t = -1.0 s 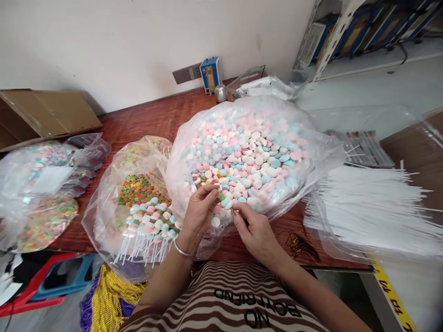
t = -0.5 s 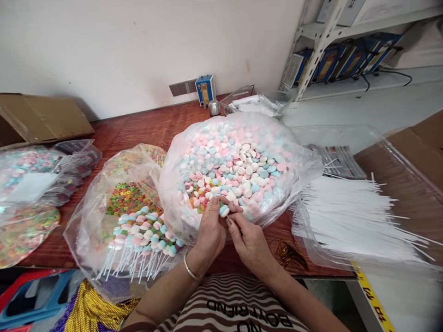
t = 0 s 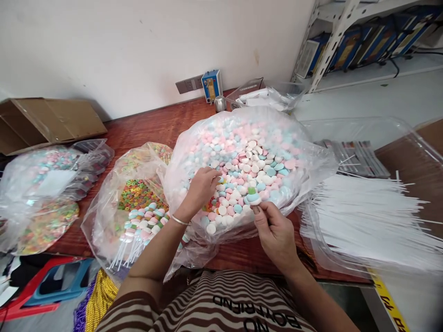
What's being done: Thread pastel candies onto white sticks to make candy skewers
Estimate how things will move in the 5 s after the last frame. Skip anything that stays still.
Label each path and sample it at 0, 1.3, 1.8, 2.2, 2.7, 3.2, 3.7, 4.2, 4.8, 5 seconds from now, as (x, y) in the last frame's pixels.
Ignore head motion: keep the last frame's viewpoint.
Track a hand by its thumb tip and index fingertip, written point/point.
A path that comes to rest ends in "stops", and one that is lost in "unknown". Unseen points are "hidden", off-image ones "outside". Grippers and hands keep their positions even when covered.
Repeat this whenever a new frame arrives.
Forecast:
white stick candy skewer: (254, 197) (249, 199) (242, 200) (241, 201) (241, 201) (260, 194) (242, 197) (229, 204) (216, 212) (216, 213)
green gummy candy: (252, 191) (247, 193) (239, 194) (238, 195) (238, 196) (259, 191) (241, 195) (227, 202) (214, 210) (214, 211)
blue and white marshmallow: hidden hidden (230, 178) (232, 185) (235, 190) (258, 182) (238, 188) (224, 196) (210, 205) (209, 206)
left hand: (219, 176)/(223, 178) (228, 172)/(231, 167) (237, 186)/(233, 176) (234, 190)/(235, 183) (233, 195)/(236, 188) (194, 182)/(198, 177) (205, 192)/(207, 191) (194, 197)/(197, 197) (202, 198)/(205, 194) (204, 201)/(209, 198)
right hand: (256, 209)/(253, 215) (253, 211)/(249, 212) (246, 211)/(242, 214) (244, 210)/(241, 214) (243, 210)/(240, 214) (261, 210)/(258, 214) (246, 213)/(246, 220) (236, 218)/(235, 222) (225, 226)/(225, 234) (225, 226)/(225, 235)

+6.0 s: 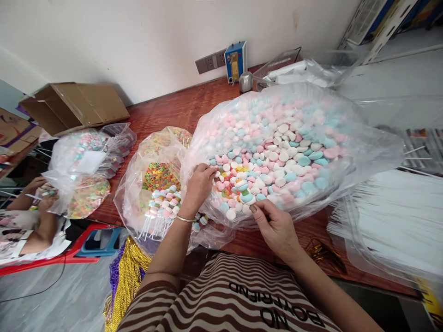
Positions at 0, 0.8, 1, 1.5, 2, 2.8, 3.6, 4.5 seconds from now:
left hand: (214, 173)/(219, 173) (220, 168)/(224, 169) (222, 169)/(224, 171) (217, 172)/(217, 170) (222, 175)/(226, 174) (232, 183)/(230, 180) (233, 178)/(232, 180) unknown
right hand: (253, 208)/(252, 213) (250, 208)/(248, 213) (251, 208)/(249, 214) (251, 208)/(249, 213) (252, 208)/(250, 213) (250, 209)/(251, 218) (249, 207)/(249, 216) (259, 202)/(252, 202)

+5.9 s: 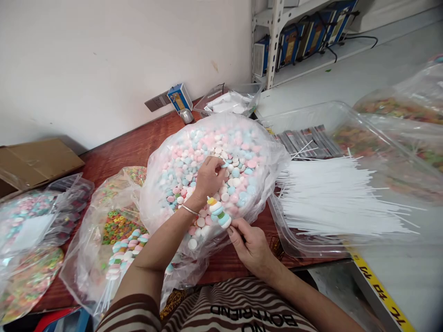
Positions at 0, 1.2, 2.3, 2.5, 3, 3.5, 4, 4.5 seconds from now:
white stick candy skewer: (221, 215) (218, 215) (214, 215) (214, 216) (210, 213) (192, 220) (194, 228) (189, 233)
green gummy candy: (221, 215) (218, 215) (212, 216) (212, 217) (209, 214) hidden hidden hidden
blue and white marshmallow: (217, 208) (214, 208) (209, 210) (208, 211) (206, 208) hidden hidden hidden
yellow gummy candy: (213, 201) (209, 201) (205, 205) (205, 206) (203, 204) hidden hidden hidden
blue and white marshmallow: hidden hidden (200, 197) (202, 199) (200, 201) (180, 207) hidden hidden
left hand: (224, 168)/(226, 166) (226, 179)/(226, 175) (203, 202)/(200, 193) (203, 205)/(203, 195) (201, 207)/(200, 199) (171, 200)/(177, 196) (169, 214)/(181, 212) (165, 221)/(177, 217)
right hand: (229, 230)/(226, 235) (229, 229)/(225, 235) (220, 230)/(222, 239) (219, 231)/(223, 241) (215, 227)/(216, 236) (205, 241)/(206, 238) (201, 246)/(206, 251) (195, 246)/(197, 252)

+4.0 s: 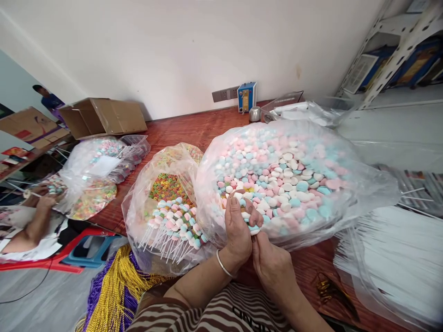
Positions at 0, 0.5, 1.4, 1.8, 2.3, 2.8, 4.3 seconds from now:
white stick candy skewer: (248, 219) (240, 222) (150, 213) stops
left hand: (234, 196)/(244, 199) (229, 200)/(235, 202) (158, 213)/(150, 202) (150, 213)/(152, 211) (165, 205)/(165, 197) (244, 218)/(248, 209) (248, 257)/(245, 254)
right hand: (257, 240)/(253, 247) (245, 237)/(241, 243) (230, 249)/(229, 249) (223, 253)/(220, 255) (284, 224)/(277, 222) (432, 271)/(418, 258) (255, 254)/(247, 237)

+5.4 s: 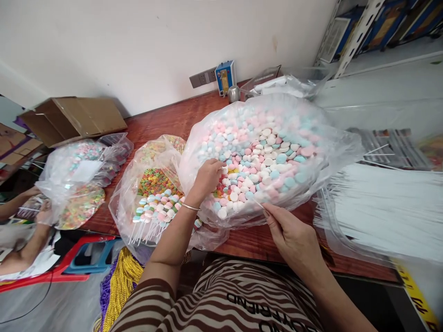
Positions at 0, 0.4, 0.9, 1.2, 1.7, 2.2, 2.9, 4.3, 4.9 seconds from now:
white stick candy skewer: (263, 207) (266, 204) (260, 198) (262, 199) (261, 199) (260, 199) (246, 191) (254, 190) (245, 196)
white marshmallow: hidden hidden hidden hidden hidden hidden (236, 175) (251, 186) (242, 192)
left hand: (220, 170)/(227, 169) (219, 168)/(223, 164) (225, 158)/(230, 159) (224, 159)/(227, 155) (222, 166)/(226, 167) (226, 173)/(228, 168) (242, 182)/(237, 171) (217, 179)/(222, 182) (212, 183)/(218, 180)
right hand: (268, 215)/(259, 205) (267, 206)/(258, 197) (264, 201)/(255, 193) (267, 202)/(258, 195) (265, 202)/(257, 195) (261, 203)/(254, 193) (252, 201)/(244, 187) (254, 195)/(255, 195) (247, 201)/(245, 199)

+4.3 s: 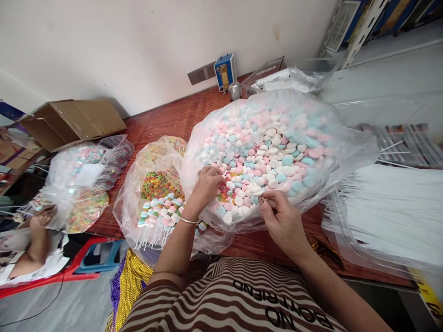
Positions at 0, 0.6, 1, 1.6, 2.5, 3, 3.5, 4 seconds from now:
white stick candy skewer: (260, 196) (251, 201) (248, 202) (239, 206) (237, 208) (236, 205) (240, 204) (271, 190)
white marshmallow: (257, 191) (248, 197) (245, 199) (236, 202) (234, 204) (236, 205) (239, 204) (270, 187)
green gummy candy: hidden hidden hidden (226, 194) (222, 191) (231, 199) (235, 197) (268, 179)
left hand: (220, 182)/(225, 185) (216, 187)/(222, 184) (220, 195)/(222, 197) (229, 196)/(228, 193) (222, 191)/(222, 193) (232, 200)/(232, 197) (237, 198)/(234, 196) (239, 171)/(243, 170)
right hand: (261, 200)/(261, 200) (253, 207)/(251, 204) (251, 208)/(249, 206) (242, 211)/(241, 214) (241, 214)/(240, 216) (241, 213)/(238, 213) (244, 214)/(238, 215) (269, 201)/(266, 205)

